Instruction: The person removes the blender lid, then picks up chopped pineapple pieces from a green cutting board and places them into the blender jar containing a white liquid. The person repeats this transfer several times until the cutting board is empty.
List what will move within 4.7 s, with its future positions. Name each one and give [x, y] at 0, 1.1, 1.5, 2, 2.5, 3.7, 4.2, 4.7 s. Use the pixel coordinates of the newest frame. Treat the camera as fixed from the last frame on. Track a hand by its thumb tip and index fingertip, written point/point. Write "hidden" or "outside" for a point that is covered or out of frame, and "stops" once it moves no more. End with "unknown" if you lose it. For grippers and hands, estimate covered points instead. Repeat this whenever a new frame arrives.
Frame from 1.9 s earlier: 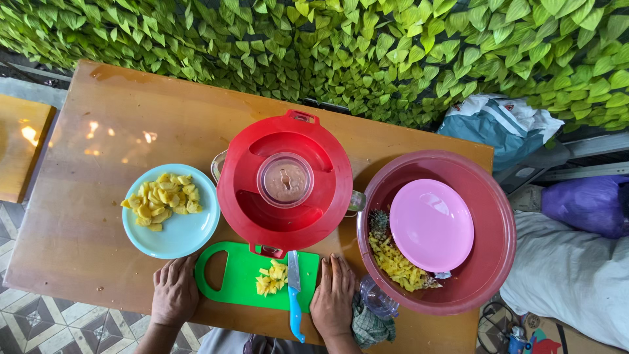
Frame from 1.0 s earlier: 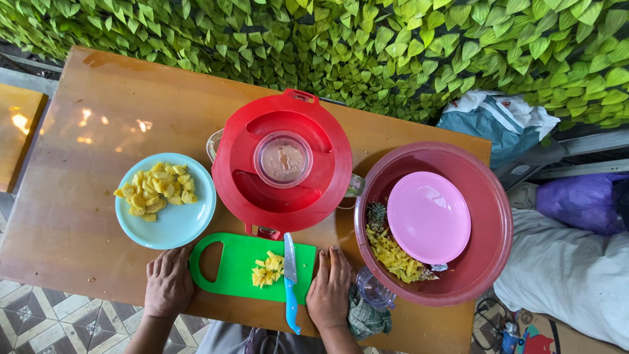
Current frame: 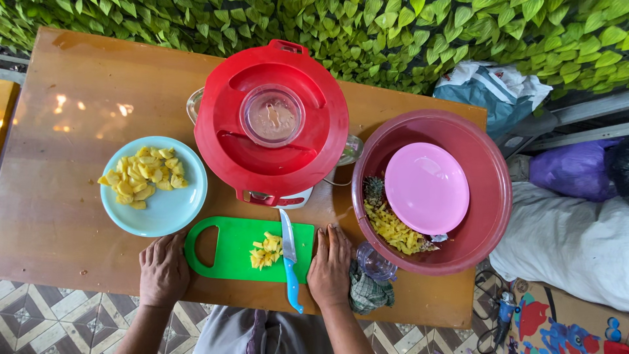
blue-handled knife: [290, 261] [290, 261] [290, 261] [290, 261] [290, 261] [290, 261] [292, 258] [325, 257]
left hand: [180, 252]/[181, 232] [180, 252]/[179, 232] [183, 250]/[182, 231] [185, 250]/[183, 229] [186, 252]/[186, 231] [195, 257]/[186, 233] [200, 257]/[189, 234] [211, 265]/[190, 238]
right hand: [318, 254]/[323, 230] [319, 251]/[326, 228] [320, 251]/[328, 228] [320, 250]/[329, 226] [321, 251]/[328, 225] [320, 259]/[329, 234] [292, 279]/[311, 260] [319, 276]/[331, 272]

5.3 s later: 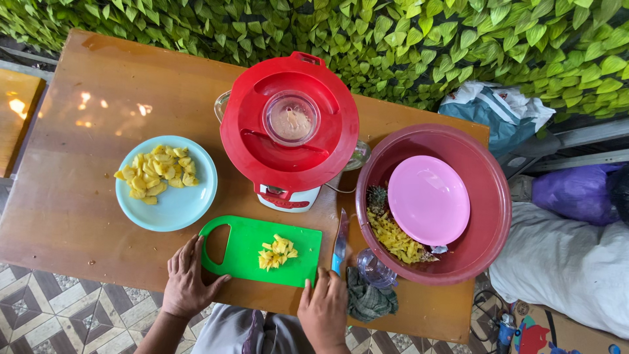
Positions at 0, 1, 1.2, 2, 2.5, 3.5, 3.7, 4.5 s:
light blue plate of yellow fruit slices: [166, 183] [171, 185] [181, 186] [201, 184] stops
left hand: [230, 276]/[199, 237] [162, 226]/[151, 215] [170, 227]/[153, 215] [185, 248]/[172, 230] [218, 266]/[219, 246] [229, 272]/[224, 241] stops
right hand: [308, 282]/[323, 268] [295, 285]/[311, 269] [296, 285]/[311, 268] [305, 275]/[318, 260] [299, 274]/[314, 258] [299, 276]/[314, 255] stops

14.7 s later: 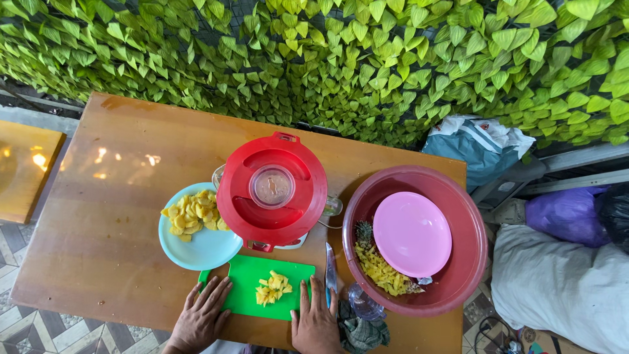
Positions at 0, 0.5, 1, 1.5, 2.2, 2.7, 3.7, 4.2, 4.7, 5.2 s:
left hand: [228, 311]/[228, 284] [228, 309]/[228, 282] [229, 302]/[228, 276] [253, 249]/[245, 228] [246, 244]/[246, 232] [249, 243]/[251, 233] [257, 257]/[257, 245] [244, 249]/[243, 232] [242, 252]/[231, 221] [262, 257]/[226, 241]
right hand: [293, 312]/[308, 283] [295, 301]/[310, 279] [270, 262]/[308, 230] [276, 252]/[311, 222] [288, 249]/[316, 216] [290, 249]/[317, 216] [291, 245]/[315, 217] [300, 244]/[316, 223] [319, 227]/[347, 193] [309, 223]/[322, 198]

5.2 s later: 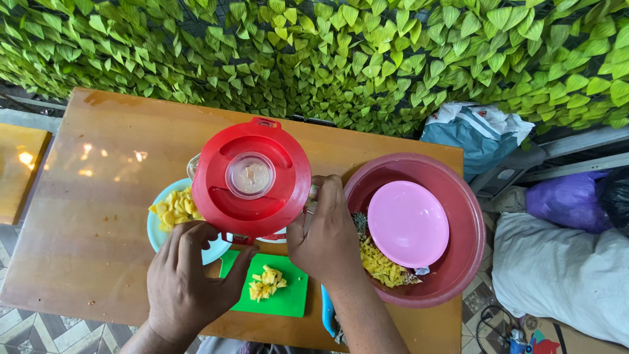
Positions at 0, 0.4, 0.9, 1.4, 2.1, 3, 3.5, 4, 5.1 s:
red blender lid: [252, 179] [255, 181] [254, 180] [257, 178] [250, 178] [249, 175] [179, 139] [129, 169] [204, 297]
left hand: [253, 248]/[215, 231] [271, 243]/[226, 253] [272, 241]/[229, 252] [275, 239]/[238, 248] [272, 262]/[246, 202] [262, 237]/[242, 160] [151, 179]/[144, 120] [28, 178]/[105, 136] [164, 290]/[190, 279]
right hand: [300, 213]/[312, 187] [299, 208]/[310, 192] [295, 207]/[310, 194] [297, 205]/[314, 191] [300, 210]/[312, 193] [303, 210]/[314, 186] [305, 210]/[314, 181] [304, 209]/[323, 164] [285, 280]/[294, 259]

